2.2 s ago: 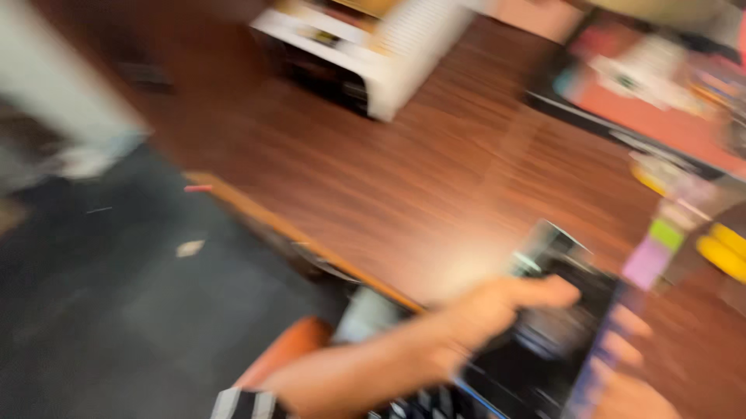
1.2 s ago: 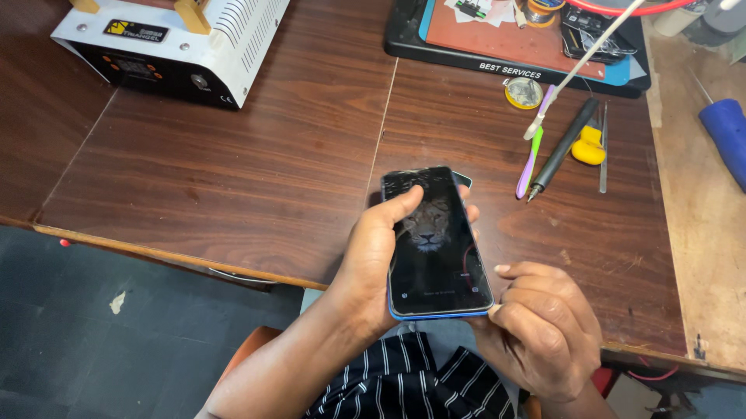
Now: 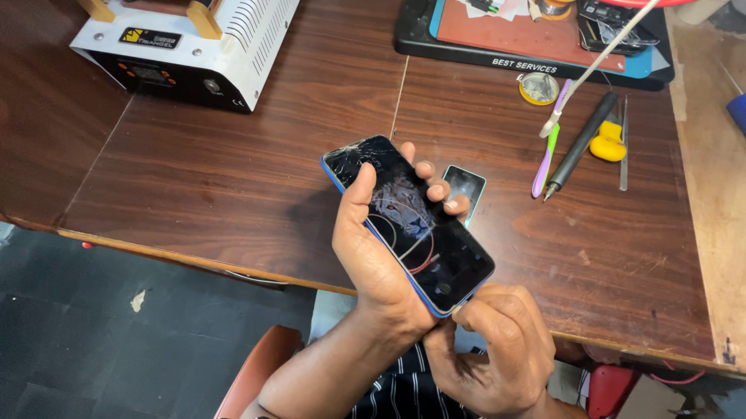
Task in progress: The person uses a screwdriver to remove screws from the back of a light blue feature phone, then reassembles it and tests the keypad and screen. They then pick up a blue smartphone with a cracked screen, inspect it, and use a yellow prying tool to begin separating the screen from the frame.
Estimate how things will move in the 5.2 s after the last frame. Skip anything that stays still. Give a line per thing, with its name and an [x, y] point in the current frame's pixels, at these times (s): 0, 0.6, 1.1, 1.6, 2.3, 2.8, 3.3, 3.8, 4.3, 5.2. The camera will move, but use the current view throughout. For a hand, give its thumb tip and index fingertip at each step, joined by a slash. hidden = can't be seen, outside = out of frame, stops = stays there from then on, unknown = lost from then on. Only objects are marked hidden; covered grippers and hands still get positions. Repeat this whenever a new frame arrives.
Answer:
blue smartphone with cracked screen: [408, 225] [384, 207] [377, 192] [382, 195] [388, 204] [376, 199] [353, 191] [350, 191] [356, 193] [390, 207]
yellow-handled prying tool: [607, 141] [607, 141] [601, 178] [670, 242] [478, 309] [469, 323] [467, 318] [476, 310] stops
left hand: [361, 168]/[402, 153] [351, 165]/[382, 137] [298, 149]/[373, 139] [305, 147]/[384, 141] [312, 147]/[392, 148] [303, 151]/[380, 134] [279, 177]/[336, 119] [278, 206]/[319, 119] [284, 212]/[329, 116] [327, 220]/[374, 141]
right hand: [446, 307]/[464, 307] [496, 265]/[509, 263] [590, 204]/[597, 175] [655, 258]/[674, 237] [441, 296]/[447, 280] [430, 293]/[434, 279] [433, 284]/[437, 271] [439, 284]/[443, 271] [444, 285]/[446, 270] [433, 282]/[437, 267]

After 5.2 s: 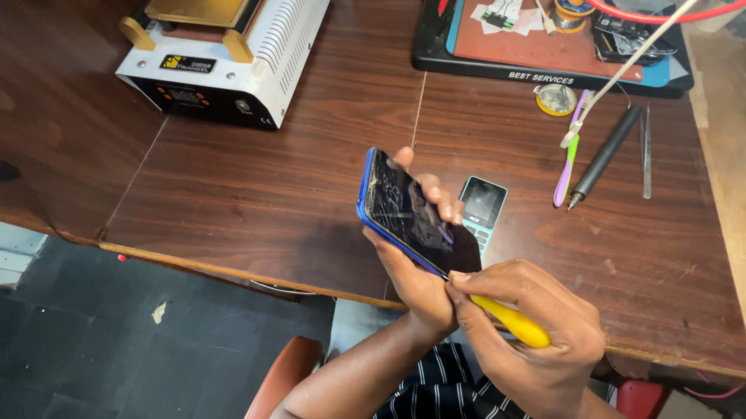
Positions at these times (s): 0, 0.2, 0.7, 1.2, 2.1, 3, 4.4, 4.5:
blue smartphone with cracked screen: [417, 218] [417, 216] [428, 225] [450, 230] [459, 226] [461, 213] [401, 205] [410, 211]
yellow-handled prying tool: [506, 317] [508, 324] [517, 315] [554, 283] [575, 292] [583, 294] [529, 250] [565, 241]
small black SIM tray: hidden hidden hidden hidden hidden [516, 226] [479, 218] [479, 218]
left hand: [359, 231]/[400, 155] [364, 236]/[404, 156] [404, 253]/[421, 172] [429, 241]/[420, 164] [448, 251]/[435, 156] [492, 241]/[417, 160] [397, 183]/[393, 147] [402, 180]/[410, 154]
right hand: [462, 290]/[466, 276] [460, 291]/[467, 275] [459, 273]/[472, 262] [488, 257]/[504, 247] [501, 245]/[513, 234] [544, 250]/[552, 216] [514, 211]/[513, 211] [569, 179]/[560, 180]

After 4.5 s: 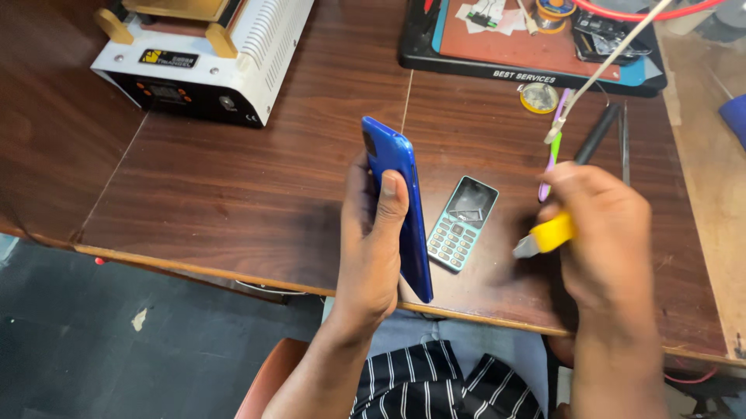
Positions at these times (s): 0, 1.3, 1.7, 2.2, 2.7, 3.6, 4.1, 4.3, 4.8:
blue smartphone with cracked screen: [400, 206] [476, 238] [490, 238] [506, 237] [528, 235] [463, 271] [450, 272] [449, 270] [452, 285]
yellow-handled prying tool: [550, 234] [579, 296] [595, 305] [637, 322] [696, 325] [609, 323] [590, 325] [580, 311] [561, 307]
left hand: [392, 175]/[399, 149] [470, 214]/[466, 146] [490, 226]/[477, 148] [514, 252]/[486, 153] [530, 262]/[493, 154] [477, 298]/[455, 205] [463, 296]/[446, 209] [464, 291]/[447, 208] [488, 332]/[484, 250]
right hand: [554, 174]/[545, 175] [532, 256]/[549, 239] [548, 256]/[565, 244] [578, 276]/[600, 262] [634, 313]/[636, 305] [544, 302]/[549, 288] [510, 296]/[516, 277] [521, 293]/[526, 278] [518, 291]/[519, 276]

